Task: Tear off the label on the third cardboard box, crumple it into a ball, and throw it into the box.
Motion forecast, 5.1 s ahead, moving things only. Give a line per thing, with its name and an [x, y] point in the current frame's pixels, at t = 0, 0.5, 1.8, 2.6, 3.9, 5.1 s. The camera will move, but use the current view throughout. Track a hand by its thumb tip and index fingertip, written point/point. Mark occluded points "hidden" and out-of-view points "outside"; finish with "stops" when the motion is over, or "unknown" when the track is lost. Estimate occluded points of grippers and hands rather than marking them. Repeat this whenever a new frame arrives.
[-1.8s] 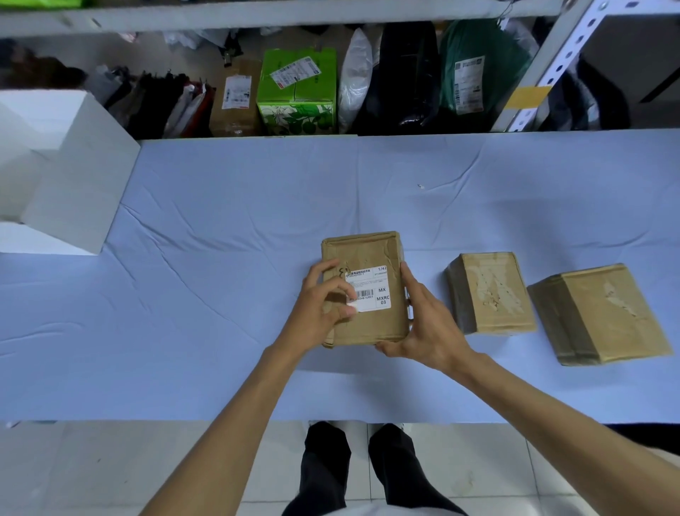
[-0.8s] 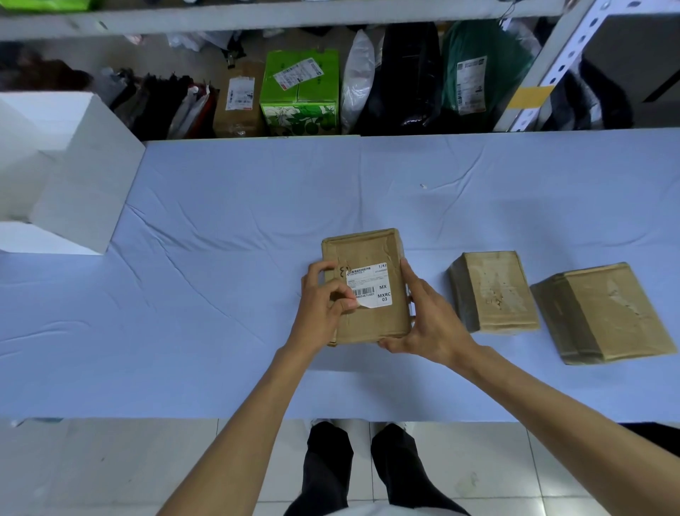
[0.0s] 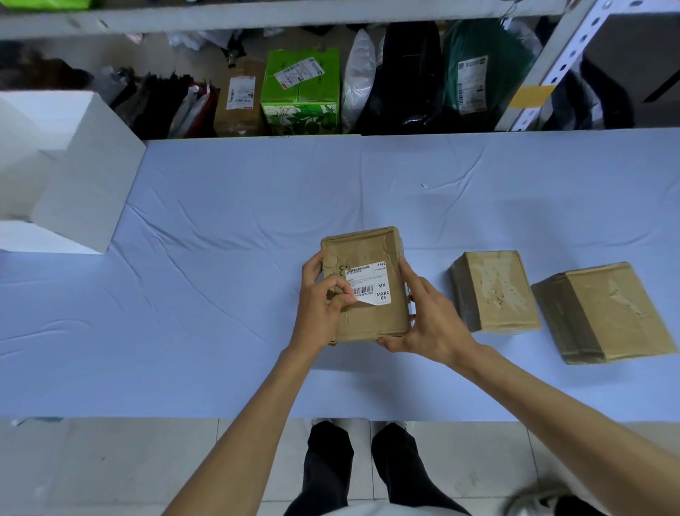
left hand: [352, 297]/[353, 294] [351, 297]/[354, 293] [367, 310]/[362, 288] [367, 301]/[364, 296] [367, 296]/[367, 293] [361, 291]/[364, 287]

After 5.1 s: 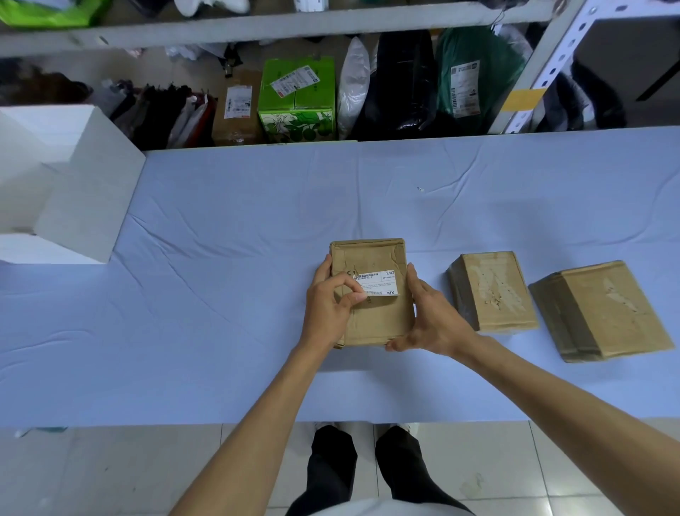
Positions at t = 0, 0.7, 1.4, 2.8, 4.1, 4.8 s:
white shipping label: [375, 284] [375, 281] [376, 280] [375, 278] [363, 281] [343, 261]
left hand: [360, 295]/[363, 291] [360, 293]/[360, 288] [361, 287]/[361, 285] [358, 281]/[359, 281] [350, 270]/[350, 273] [317, 265]/[335, 266]
right hand: [385, 347]/[412, 257] [383, 347]/[410, 257] [386, 345]/[409, 257] [384, 343]/[410, 256] [383, 345]/[406, 261] [373, 326]/[412, 252]

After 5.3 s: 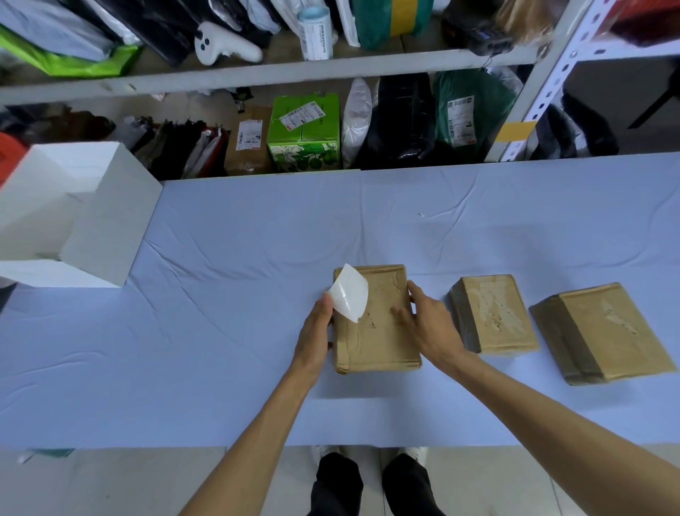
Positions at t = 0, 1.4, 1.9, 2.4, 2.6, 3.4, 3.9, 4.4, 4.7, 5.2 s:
white shipping label: [350, 293] [354, 301] [368, 330] [366, 327] [355, 304] [355, 283] [349, 276] [332, 276] [326, 273] [294, 270]
left hand: [327, 292]/[335, 290] [341, 296]/[341, 288] [356, 319]/[341, 291] [355, 312]/[343, 291] [345, 293]/[340, 287] [339, 269]/[339, 265] [338, 279]/[336, 272] [331, 281]/[327, 276] [322, 275]/[329, 268] [290, 261]/[289, 264]
right hand: [393, 301]/[402, 284] [356, 335]/[403, 281] [376, 302]/[403, 287] [396, 296]/[407, 287] [408, 288]/[410, 273] [359, 273]/[355, 283] [365, 278]/[362, 275] [340, 278]/[330, 266] [327, 272]/[332, 266] [295, 265]/[294, 265]

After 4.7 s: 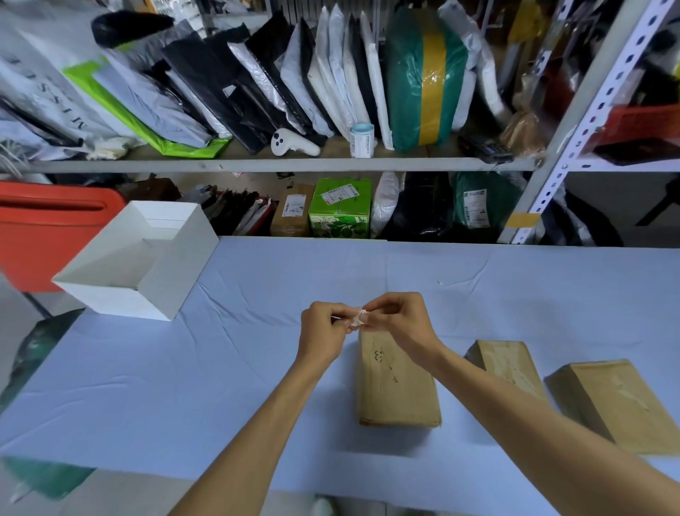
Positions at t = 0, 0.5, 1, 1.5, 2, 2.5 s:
white shipping label: [359, 318] [334, 312] [303, 322] [225, 344] [95, 339] [54, 291]
left hand: [355, 319]/[362, 314] [330, 305]/[330, 307] [305, 324]/[304, 319] [226, 343]/[226, 344] [91, 341]/[97, 338] [57, 292]/[56, 288]
right hand: [361, 316]/[364, 312] [336, 307]/[335, 308] [306, 322]/[305, 327] [238, 348]/[229, 350] [93, 341]/[95, 340] [103, 285]/[96, 280]

